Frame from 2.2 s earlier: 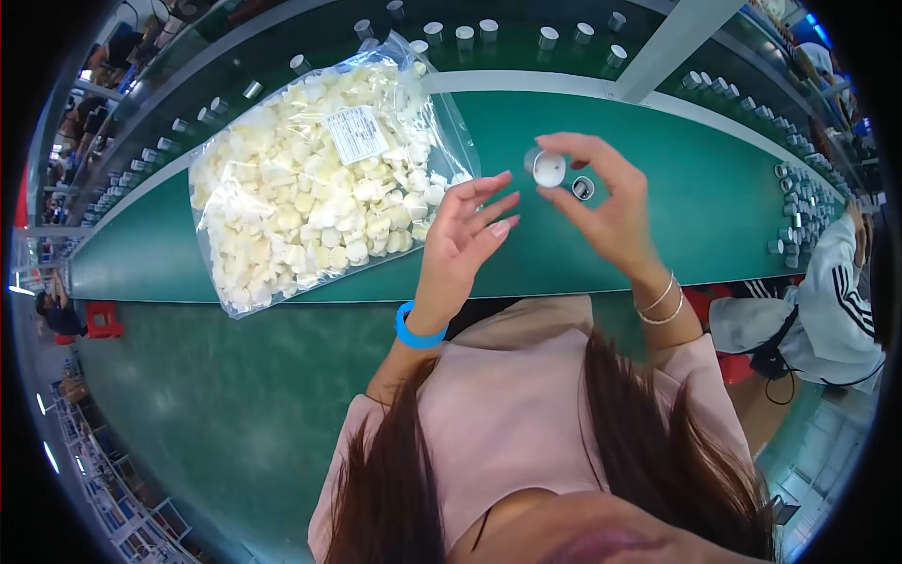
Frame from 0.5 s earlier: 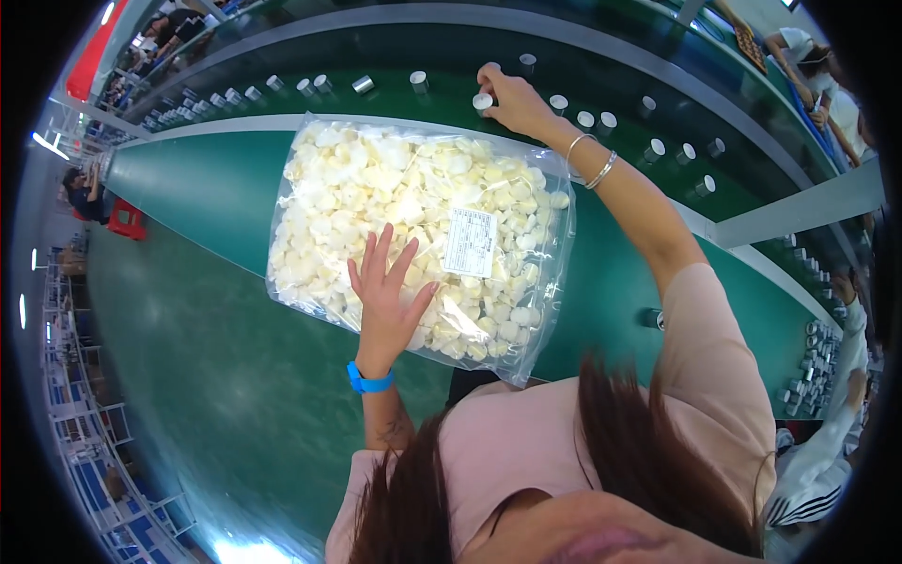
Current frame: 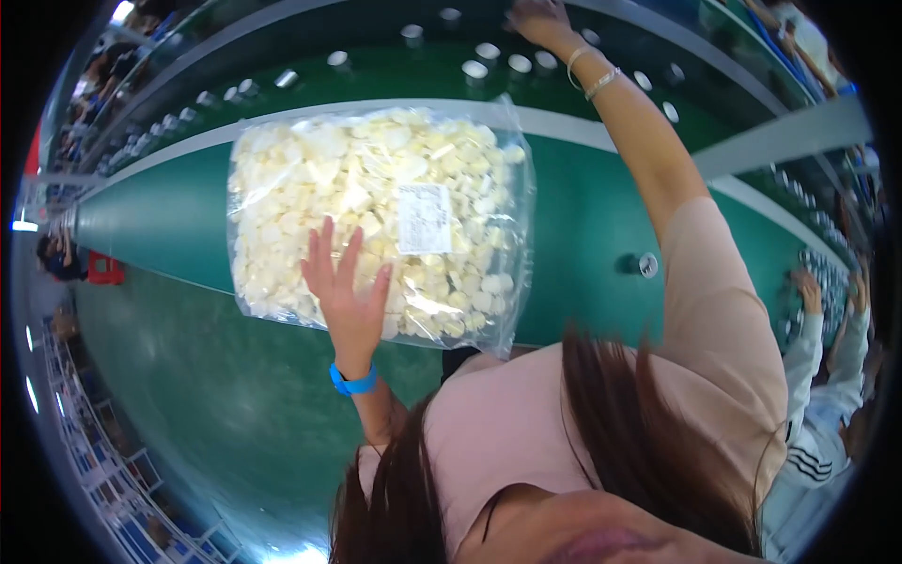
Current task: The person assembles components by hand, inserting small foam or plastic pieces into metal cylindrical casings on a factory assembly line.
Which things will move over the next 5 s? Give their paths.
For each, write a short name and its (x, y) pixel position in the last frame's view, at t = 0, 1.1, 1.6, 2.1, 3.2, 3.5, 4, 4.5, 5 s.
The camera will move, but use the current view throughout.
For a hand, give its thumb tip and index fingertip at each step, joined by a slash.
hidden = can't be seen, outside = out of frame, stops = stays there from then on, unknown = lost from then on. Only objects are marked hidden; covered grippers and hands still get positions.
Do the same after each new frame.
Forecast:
metal casing with white insert: hidden (488, 51) (573, 245) (514, 21) (550, 46) (550, 46) hidden hidden hidden
metal cylindrical casing: (643, 264) (643, 264) (643, 264) (643, 264) (624, 256) (609, 261) (546, 306) (534, 307) (586, 320)
white round plastic insert: hidden hidden hidden hidden hidden hidden hidden (547, 210) (602, 309)
left hand: (385, 270)/(360, 233) (458, 219)/(445, 184) (558, 268)/(561, 224) (499, 286)/(491, 244) (623, 271)/(629, 241) (610, 281)/(612, 248) (552, 320)/(536, 286) (543, 323)/(528, 287) (583, 339)/(583, 297)
right hand: (505, 21)/(514, 11) (497, 70)/(486, 35) (576, 238)/(558, 200) (512, 30)/(521, 16) (636, 272)/(638, 246) (614, 283)/(622, 250) (543, 230)/(536, 220) (562, 203)/(549, 195) (602, 329)/(611, 299)

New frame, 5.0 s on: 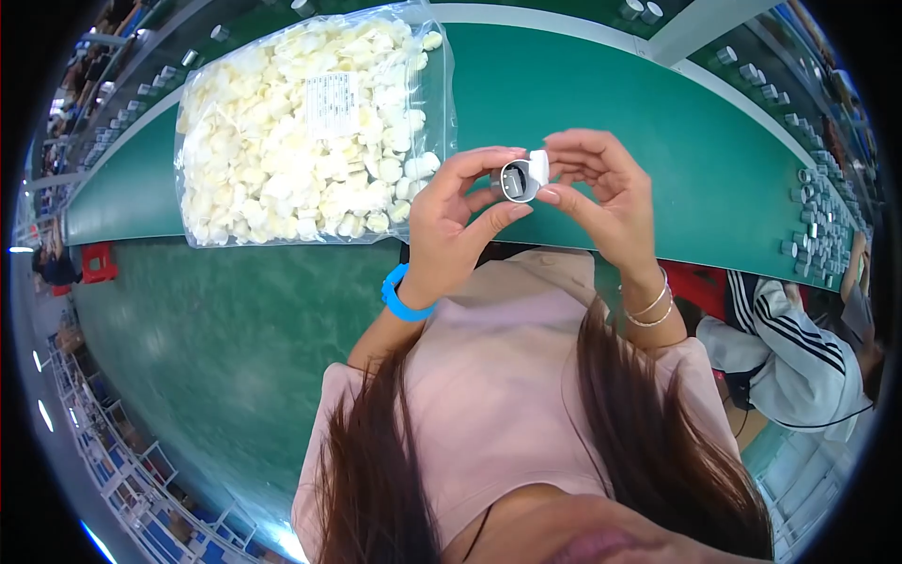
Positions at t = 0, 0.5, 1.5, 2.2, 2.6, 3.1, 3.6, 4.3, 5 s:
metal cylindrical casing: (517, 180) (526, 207) (513, 223) (511, 210) (505, 197) (492, 181) outside outside outside
white round plastic insert: (538, 168) (534, 206) (516, 222) (510, 209) (502, 198) (489, 180) outside outside outside
left hand: (522, 211)/(510, 154) (517, 230)/(524, 178) (507, 241)/(516, 192) (505, 227)/(515, 181) (502, 215)/(505, 167) (505, 179)/(493, 151) (459, 143)/(456, 113) (398, 59)/(398, 59) (396, 51)/(394, 37)
right hand: (542, 194)/(548, 156) (541, 237)/(538, 206) (547, 244)/(531, 231) (537, 229)/(526, 218) (530, 217)/(524, 191) (513, 189)/(495, 152) outside (535, 54)/(539, 39) (562, 86)/(556, 60)

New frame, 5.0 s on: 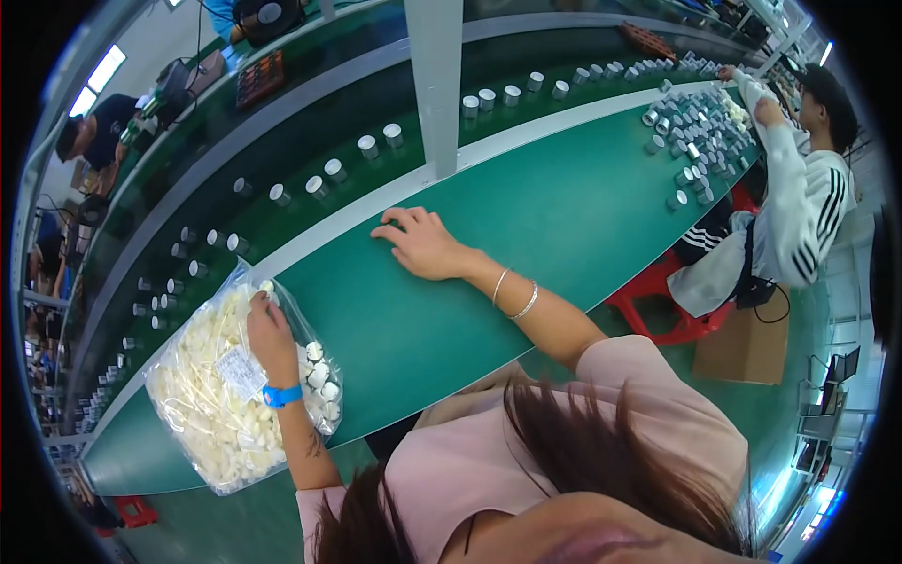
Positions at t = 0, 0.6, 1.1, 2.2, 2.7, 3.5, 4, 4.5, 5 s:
white round plastic insert: hidden (435, 185) (509, 187) (526, 179) (528, 182) (537, 185) stops
metal cylindrical casing: hidden hidden (652, 134) (652, 134) (659, 145) (621, 148) stops
metal cylindrical casing: hidden hidden hidden (651, 115) (651, 115) (651, 115) (651, 117) (645, 143) (651, 149)
left hand: (271, 303)/(263, 292) (416, 192)/(424, 182) (485, 186)/(482, 174) (515, 177)/(523, 164) (521, 181)/(526, 171) (530, 183)/(534, 174) stops
right hand: (397, 252)/(379, 235) (423, 213)/(413, 201) (493, 150)/(482, 165) (596, 144)/(601, 140) (649, 145)/(675, 142) (661, 127)/(664, 122) (646, 127)/(645, 113) (651, 157)/(644, 148) (644, 164)/(644, 146)

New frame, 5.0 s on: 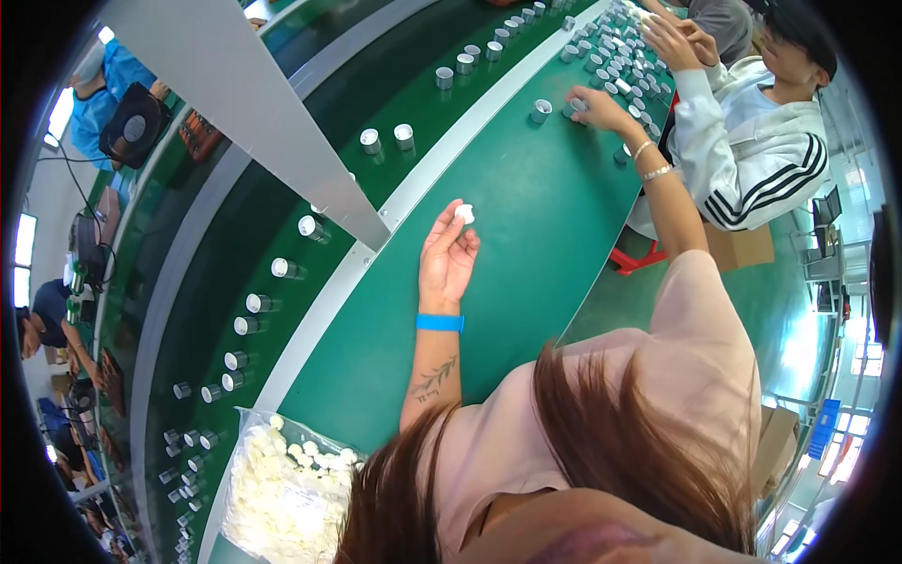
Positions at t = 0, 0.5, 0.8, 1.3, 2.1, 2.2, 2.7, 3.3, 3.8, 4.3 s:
white round plastic insert: (464, 214) (514, 243) (596, 341) (594, 297) (573, 283) (574, 286) (571, 281) (573, 273) (579, 280) (582, 278)
metal cylindrical casing: (541, 110) (528, 121) (405, 289) stops
metal cylindrical casing: (575, 106) (532, 153) (497, 193) (423, 278) stops
metal cylindrical casing: hidden hidden hidden hidden (444, 190) (450, 221) stops
metal cylindrical casing: hidden hidden hidden hidden hidden hidden hidden (512, 162) (473, 231) (491, 234)
left hand: (457, 219)/(457, 202) (503, 245)/(508, 227) (587, 344)/(604, 333) (587, 294)/(599, 282) (574, 281)/(575, 275) (576, 288)/(578, 281) (574, 281)/(577, 273) (573, 273)/(576, 267) (579, 283)/(582, 279) (582, 286)/(588, 281)
right hand: (571, 119)/(565, 99) (526, 134)/(519, 115) (433, 286)/(401, 294) (453, 222)/(430, 191) (451, 202)/(435, 187) (463, 240)/(439, 225) (587, 75)/(597, 63) (531, 169)/(513, 164) (513, 238)/(474, 207) (507, 249)/(486, 224)

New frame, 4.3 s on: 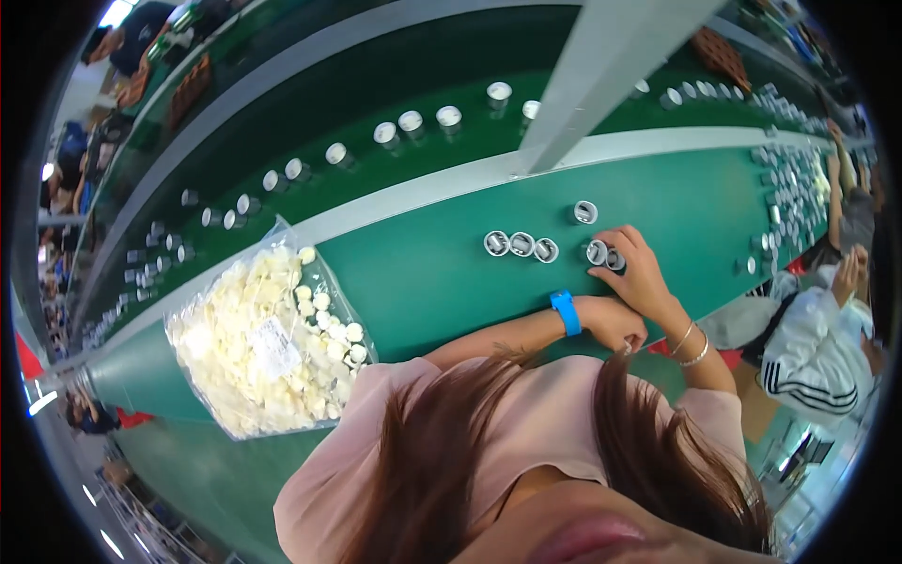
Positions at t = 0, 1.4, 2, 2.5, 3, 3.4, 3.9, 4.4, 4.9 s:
white round plastic insert: (627, 345) (619, 352) (621, 339) (623, 337) (424, 333) (413, 364) (447, 356) (503, 335) (468, 371)
metal cylindrical casing: (596, 252) (573, 255) stops
metal cylindrical casing: (615, 259) (593, 261) stops
metal cylindrical casing: hidden (682, 88) (675, 86) (667, 91) (483, 310) (463, 310) (463, 310) (463, 310) (459, 363)
left hand: (622, 352)/(630, 351) (614, 353)/(623, 349) (617, 341)/(623, 337) (620, 343)/(626, 339) (426, 341)/(429, 321) (407, 374)/(398, 343) (435, 361)/(433, 339) (470, 325)/(455, 292) (464, 372)/(460, 341)
right hand: (596, 274)/(599, 240) (601, 227)/(594, 233) (665, 87)/(672, 71) (665, 93)/(672, 62) (491, 312)/(473, 285) (452, 351)/(439, 327) (459, 370)/(454, 343) (503, 348)/(497, 322) (474, 379)/(470, 369)

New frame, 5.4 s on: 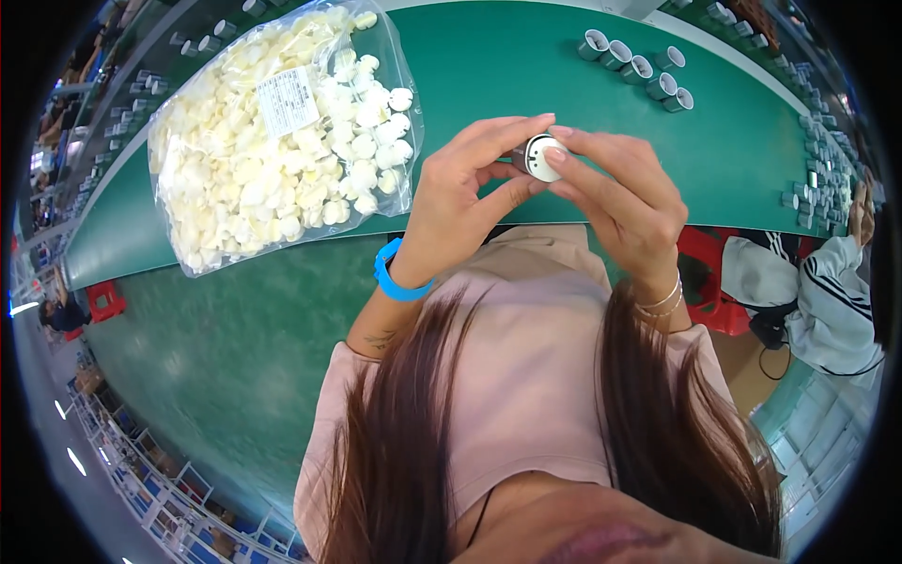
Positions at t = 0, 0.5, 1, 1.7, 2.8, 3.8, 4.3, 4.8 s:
white round plastic insert: (547, 158) (538, 159) (538, 174) (537, 187) (537, 185) (545, 186) (535, 181) (517, 185)
metal cylindrical casing: (536, 157) (531, 160) (532, 176) (530, 189) (528, 187) (537, 188) (527, 183) (515, 186)
left hand: (533, 183)/(544, 119) (530, 187)/(538, 116) (529, 204)/(545, 130) (523, 215)/(546, 140) (523, 209)/(541, 143) (527, 210)/(549, 140) (519, 206)/(536, 141) (515, 198)/(504, 148)
right hand: (555, 186)/(556, 153) (544, 191)/(547, 156) (549, 208)/(545, 180) (538, 219)/(551, 180) (558, 202)/(549, 176) (570, 195)/(569, 183) (560, 192)/(558, 177) (529, 192)/(500, 140)

